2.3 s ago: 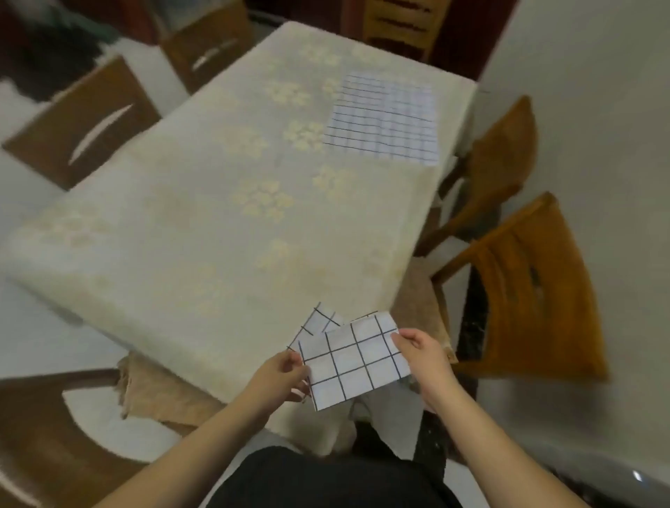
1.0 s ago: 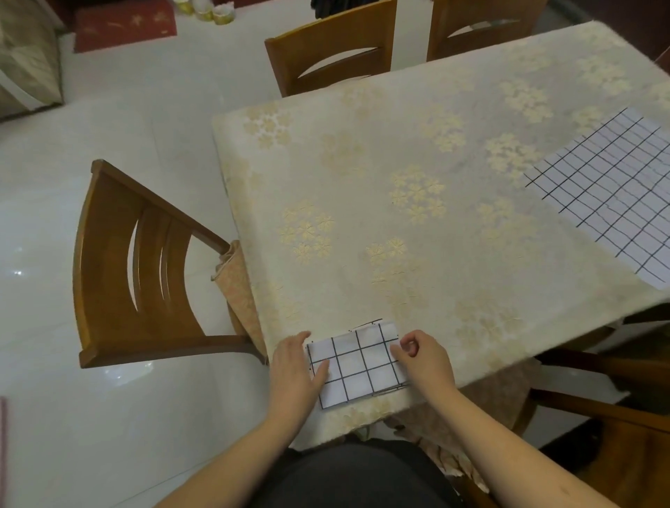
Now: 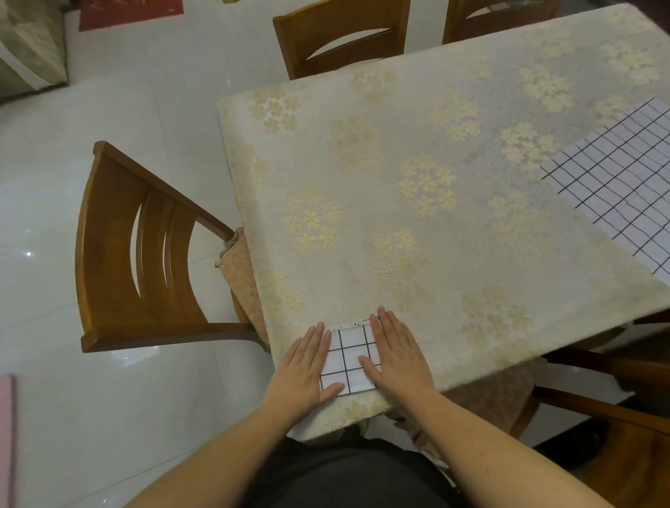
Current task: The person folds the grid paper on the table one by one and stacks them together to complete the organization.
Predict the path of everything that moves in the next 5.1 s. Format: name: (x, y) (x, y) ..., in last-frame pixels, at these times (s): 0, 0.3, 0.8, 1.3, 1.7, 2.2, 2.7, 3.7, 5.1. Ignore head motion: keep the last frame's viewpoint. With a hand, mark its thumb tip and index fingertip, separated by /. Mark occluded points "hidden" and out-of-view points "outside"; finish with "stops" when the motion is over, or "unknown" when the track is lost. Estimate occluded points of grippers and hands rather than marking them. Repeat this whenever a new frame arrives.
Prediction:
left hand: (342, 381)/(323, 334) (339, 383)/(327, 326) (261, 385)/(261, 373) (84, 507)/(72, 477) outside outside outside (5, 84)/(20, 80) outside
right hand: (363, 354)/(377, 315) (366, 349)/(374, 309) (301, 373)/(304, 334) (109, 461)/(128, 423) outside outside outside (31, 94)/(49, 75) outside

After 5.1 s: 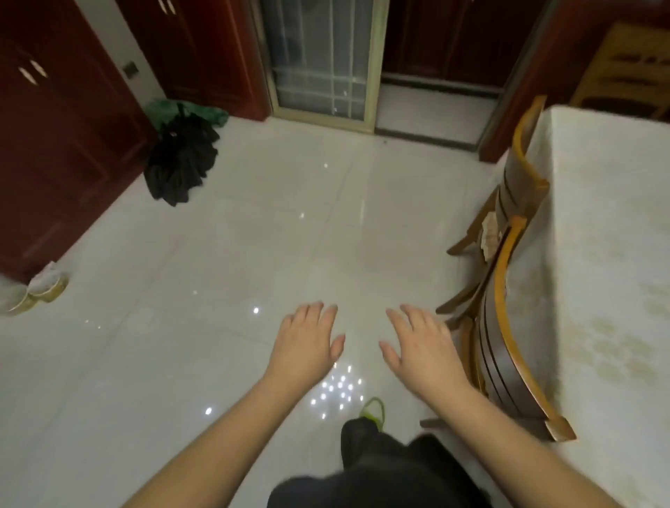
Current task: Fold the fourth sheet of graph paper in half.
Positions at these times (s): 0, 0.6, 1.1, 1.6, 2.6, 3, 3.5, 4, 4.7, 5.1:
white grid sheet: hidden outside outside outside outside outside outside outside outside (646, 171)
left hand: (338, 341)/(326, 322) (380, 183)/(371, 179) (420, 116)/(415, 118) (543, 95)/(541, 101) (654, 97)/outside (648, 94)/(665, 100) outside outside (665, 115)/outside (625, 123)/(635, 135)
right hand: (383, 347)/(393, 316) (410, 191)/(419, 176) (442, 136)/(456, 132) (542, 116)/(555, 124) (641, 119)/(668, 127) (634, 124)/(660, 131) (669, 114)/outside outside (637, 133)/(630, 160) (597, 105)/(578, 136)

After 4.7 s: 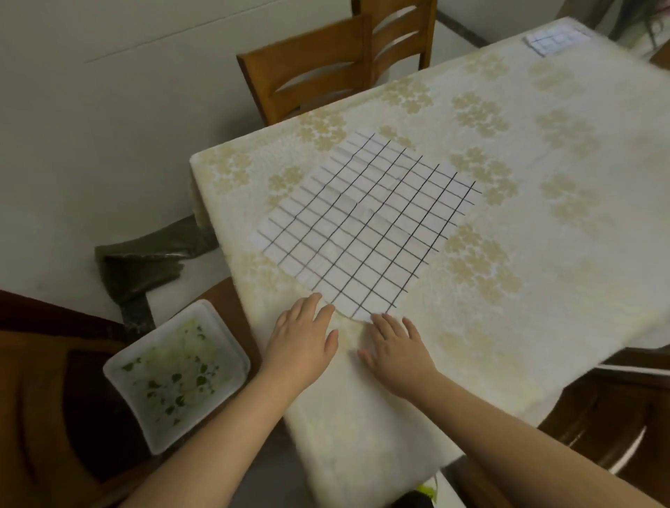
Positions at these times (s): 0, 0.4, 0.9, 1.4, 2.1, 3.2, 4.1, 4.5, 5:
white grid sheet: (366, 223) (394, 303) (389, 308) (393, 308) (401, 278) (405, 344) (404, 342) (399, 344) (398, 346)
left hand: (337, 327)/(332, 301) (394, 375)/(391, 346) (360, 293)/(369, 269) (363, 278)/(370, 272) (350, 226)/(390, 210) (323, 340)/(306, 328) (297, 312)/(296, 309) (289, 314)/(293, 308) (306, 320)/(308, 316)
right hand: (360, 347)/(373, 328) (414, 456)/(415, 431) (439, 324)/(440, 304) (433, 310)/(437, 311) (496, 258)/(483, 238) (422, 408)/(417, 377) (416, 397)/(414, 360) stops

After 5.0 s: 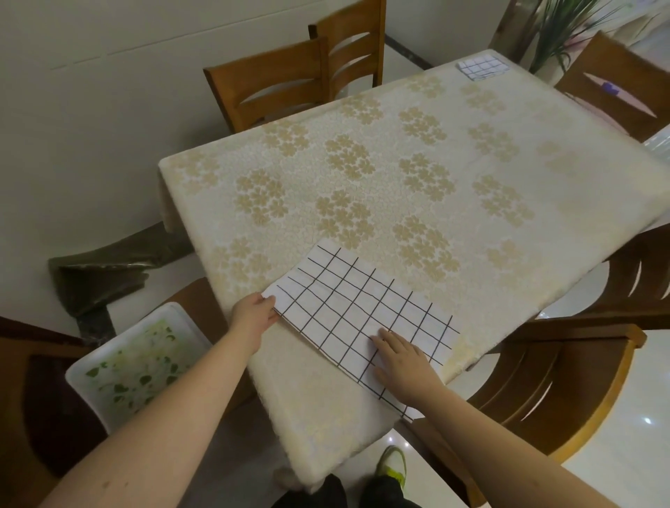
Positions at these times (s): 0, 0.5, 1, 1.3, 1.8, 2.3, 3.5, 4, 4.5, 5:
white grid sheet: (359, 323) (372, 334) (396, 350) (401, 351) (393, 354) (390, 346) (379, 342) (378, 351) (364, 363) (357, 360)
left hand: (276, 300)/(277, 297) (314, 302)/(317, 302) (377, 357)/(379, 355) (410, 396)/(409, 387) (360, 322)/(353, 307) (368, 302)/(361, 303) (348, 313)/(353, 315) (331, 337)/(341, 331) (328, 342)/(331, 322) (320, 351)/(316, 335)
right hand: (374, 363)/(374, 332) (371, 353)/(362, 323) (410, 337)/(399, 321) (464, 341)/(456, 327) (450, 343)/(469, 328) (454, 325)/(459, 314) (415, 334)/(412, 332) (423, 350)/(410, 342) (408, 340)/(409, 332) (399, 353)/(401, 341)

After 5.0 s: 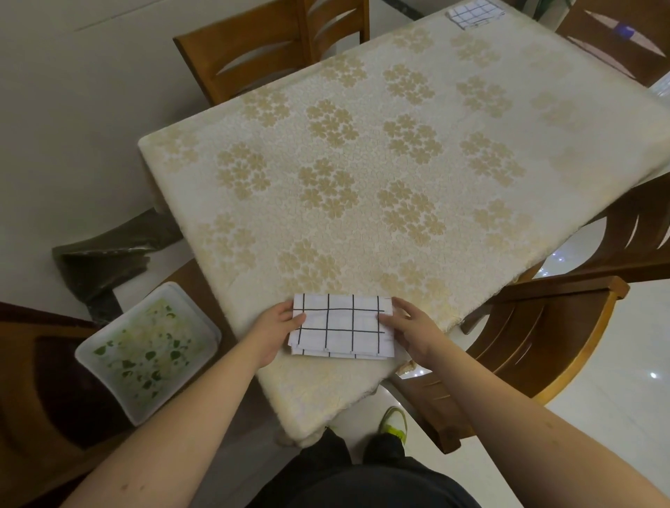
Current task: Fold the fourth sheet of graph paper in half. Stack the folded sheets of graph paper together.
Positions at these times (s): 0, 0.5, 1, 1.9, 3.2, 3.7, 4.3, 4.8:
white grid sheet: (341, 326) (348, 329) (356, 330) (464, 409) outside outside outside outside
left hand: (305, 318)/(301, 304) (314, 334)/(316, 324) (310, 319)/(315, 319) (397, 391)/(396, 384) outside outside outside outside
right hand: (381, 316)/(385, 306) (383, 323)/(383, 316) (398, 318)/(393, 315) (527, 401)/(517, 391) outside outside outside outside

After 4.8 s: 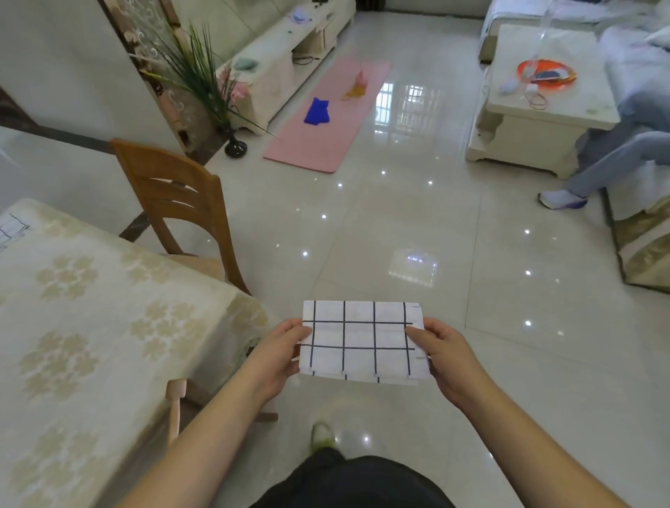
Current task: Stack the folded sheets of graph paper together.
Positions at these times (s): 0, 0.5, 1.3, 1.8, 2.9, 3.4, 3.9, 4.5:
white grid sheet: (362, 340) (313, 221) (286, 119) (241, 97) (105, 89) (24, 128) outside outside
left hand: (309, 330)/(317, 327) (272, 216)/(278, 218) (255, 122)/(258, 123) (214, 104)/(215, 106) (84, 100)/(88, 104) (9, 140)/(12, 141) outside (6, 217)/(10, 217)
right hand: (409, 330)/(402, 323) (344, 205)/(339, 204) (308, 106)/(303, 106) (257, 84)/(254, 86) (106, 75)/(103, 78) (22, 117)/(20, 122) outside outside

